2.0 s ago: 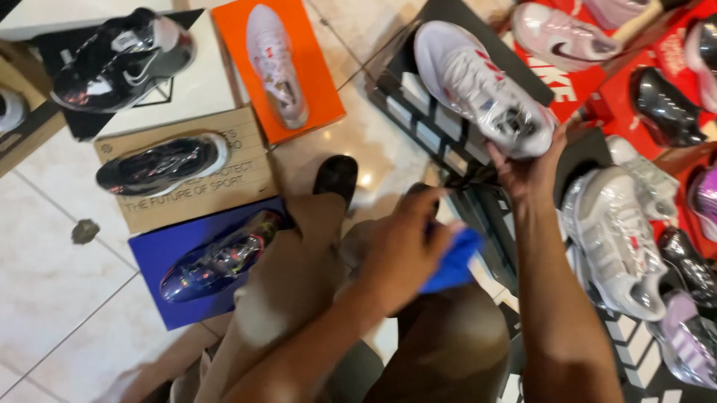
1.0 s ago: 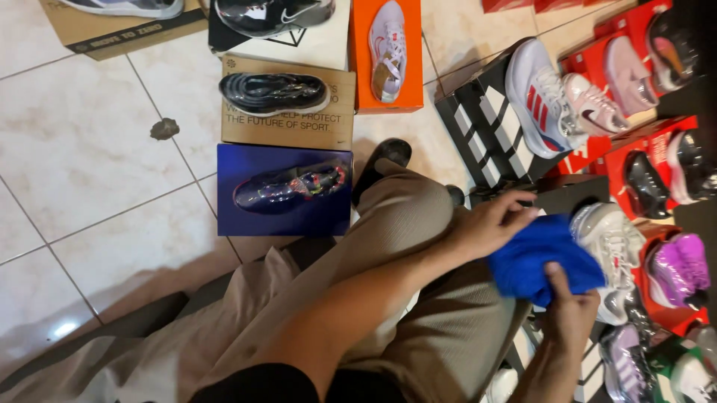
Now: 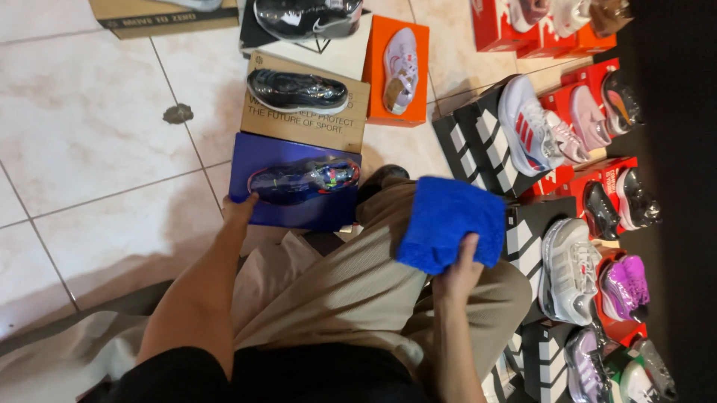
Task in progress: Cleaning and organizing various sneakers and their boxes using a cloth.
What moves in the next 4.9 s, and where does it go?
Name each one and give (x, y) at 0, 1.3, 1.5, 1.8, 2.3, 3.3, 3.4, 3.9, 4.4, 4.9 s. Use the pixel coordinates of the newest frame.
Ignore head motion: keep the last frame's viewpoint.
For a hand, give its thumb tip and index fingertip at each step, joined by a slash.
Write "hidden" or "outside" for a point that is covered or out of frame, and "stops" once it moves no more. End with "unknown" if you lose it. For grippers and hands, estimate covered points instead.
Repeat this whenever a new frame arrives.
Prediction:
blue cloth: (451, 224) (514, 266) (431, 273) (422, 295) (381, 251) (476, 292) (480, 296) (483, 278) (449, 265) (528, 317)
plastic-wrapped blue sneaker with red trim: (304, 180) (385, 168) (403, 252) (409, 261) (456, 263) (414, 258) (418, 263) (425, 272) (440, 282) (439, 308)
left hand: (262, 193)/(232, 194) (303, 184)/(292, 153) (335, 250)/(331, 220) (353, 251)/(353, 219) (361, 195)/(357, 188) (368, 198)/(387, 196) (371, 201)/(390, 198) (389, 235)/(402, 221) (415, 253)/(413, 228) (388, 287)/(404, 257)
right hand: (479, 227)/(465, 232) (534, 294)/(540, 325) (440, 284)/(545, 282) (400, 318)/(403, 284) (386, 237)/(376, 204) (459, 309)/(485, 272) (471, 309)/(495, 274) (453, 289)/(469, 260) (423, 289)/(427, 252) (532, 327)/(534, 303)

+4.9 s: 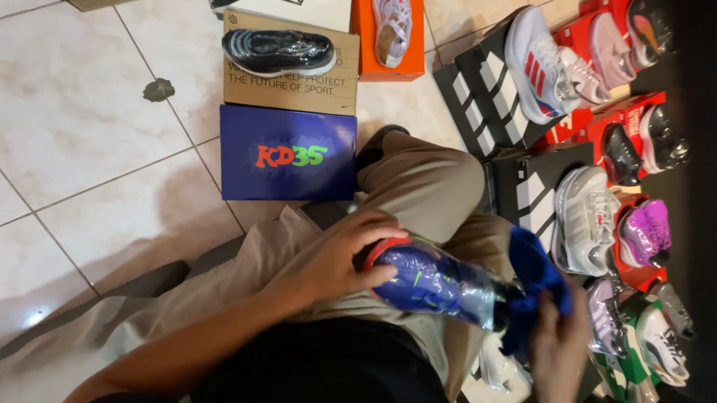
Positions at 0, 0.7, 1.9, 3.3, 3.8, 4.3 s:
blue cloth: (534, 289) (445, 216) (439, 223) (512, 307) (527, 345) (449, 365)
plastic-wrapped blue sneaker with red trim: (443, 284) (417, 275) (420, 288) (449, 267) (449, 267) (454, 253)
blue KD35 shoebox: (288, 154) (285, 153) (316, 158) (370, 165) (375, 144) (384, 143)
left hand: (390, 270)/(405, 237) (234, 136)/(198, 137) (308, 160)/(249, 133) (302, 239)/(287, 200) (313, 202)/(303, 187) (323, 209)/(326, 187)
right hand: (538, 299)/(541, 274) (430, 244)/(432, 224) (433, 256)/(434, 227) (498, 315)/(512, 286) (527, 335)/(533, 307) (448, 313)/(444, 314)

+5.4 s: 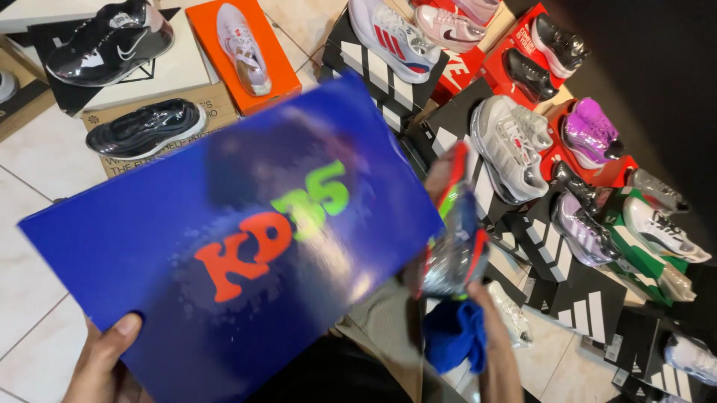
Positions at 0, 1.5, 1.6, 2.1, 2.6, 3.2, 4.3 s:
blue cloth: (455, 334) (394, 242) (381, 240) (440, 198) (427, 198) (329, 252) (436, 195)
plastic-wrapped blue sneaker with red trim: (450, 229) (472, 128) stops
blue KD35 shoebox: (252, 241) (376, 247) (366, 247) (375, 240) (399, 239) (425, 237) (435, 244)
left hand: (131, 323)/(112, 278) (301, 264)/(282, 198) (326, 287)/(306, 222) (331, 269)/(314, 206) (339, 271)/(307, 198) (318, 279)/(283, 196) (325, 240)/(299, 179)
right hand: (466, 287)/(460, 274) (442, 297)/(448, 239) (385, 277)/(394, 213) (392, 207)/(420, 170) (388, 224)/(412, 177) (323, 327)/(313, 265) (397, 232)/(426, 179)

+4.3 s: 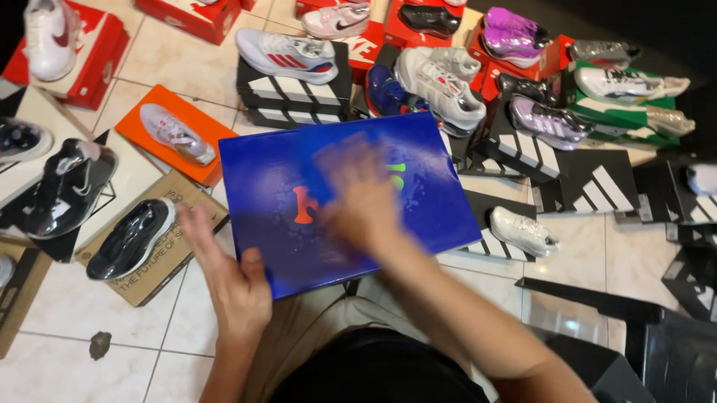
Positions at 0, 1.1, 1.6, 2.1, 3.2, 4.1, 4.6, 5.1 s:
blue cloth: (342, 162) (415, 134) (257, 221) (374, 104) (257, 291) (236, 225) (510, 201) (290, 352)
blue KD35 shoebox: (347, 201) (341, 192) (343, 189) (349, 197) (350, 192) (347, 196) (352, 191) (342, 176)
left hand: (249, 245)/(198, 207) (271, 228)/(207, 188) (225, 224)/(226, 207) (266, 250)/(231, 208) (314, 158)/(310, 138) (343, 246)/(279, 181) (347, 288)/(335, 215) (330, 243)/(323, 202)
right hand: (331, 210)/(327, 154) (404, 173)/(397, 127) (279, 268)/(245, 223) (360, 101)/(385, 107) (264, 305)/(233, 289) (297, 257)/(264, 215) (484, 223)/(528, 191) (308, 359)/(292, 338)

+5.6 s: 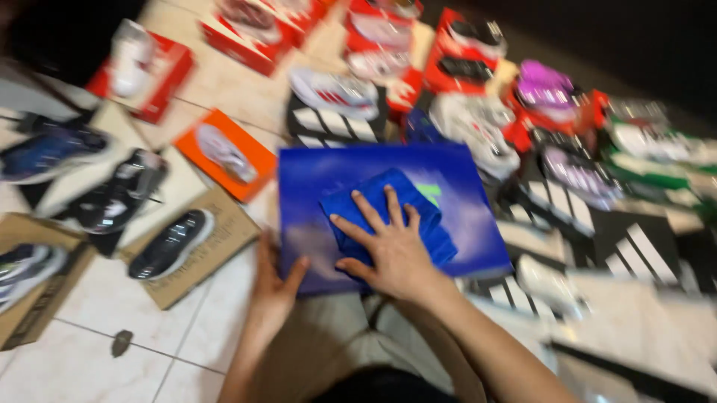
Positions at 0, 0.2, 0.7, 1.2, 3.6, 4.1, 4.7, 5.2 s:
blue cloth: (387, 222) (342, 226) (368, 190) (459, 176) hidden hidden (267, 107) (282, 221)
blue KD35 shoebox: (390, 216) (385, 220) (381, 227) (375, 219) outside outside outside hidden
left hand: (305, 263)/(268, 233) (306, 268)/(284, 237) (314, 258)/(290, 222) (302, 260)/(276, 231) outside outside outside (269, 236)/(271, 241)
right hand: (341, 268)/(337, 222) (325, 263)/(305, 232) (347, 208)/(363, 172) (448, 194)/(464, 161) unknown

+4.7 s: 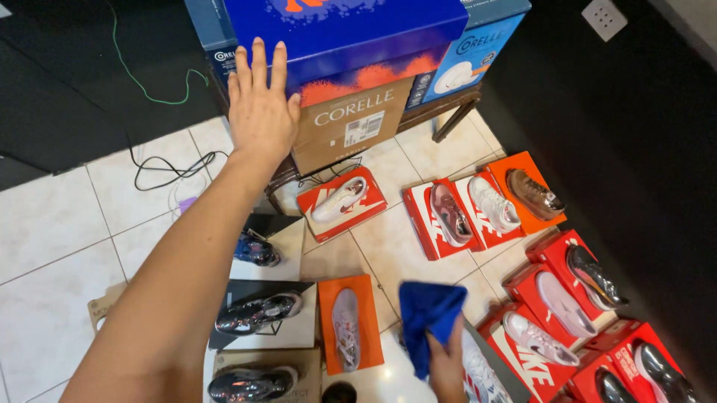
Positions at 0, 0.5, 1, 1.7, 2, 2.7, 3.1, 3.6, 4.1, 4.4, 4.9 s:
blue cloth: (429, 319) outside outside outside outside outside outside outside outside outside outside
left hand: (292, 94)/(275, 42) outside outside outside outside outside outside outside outside outside outside
right hand: (428, 341)/(454, 316) outside outside outside outside outside outside outside outside outside outside

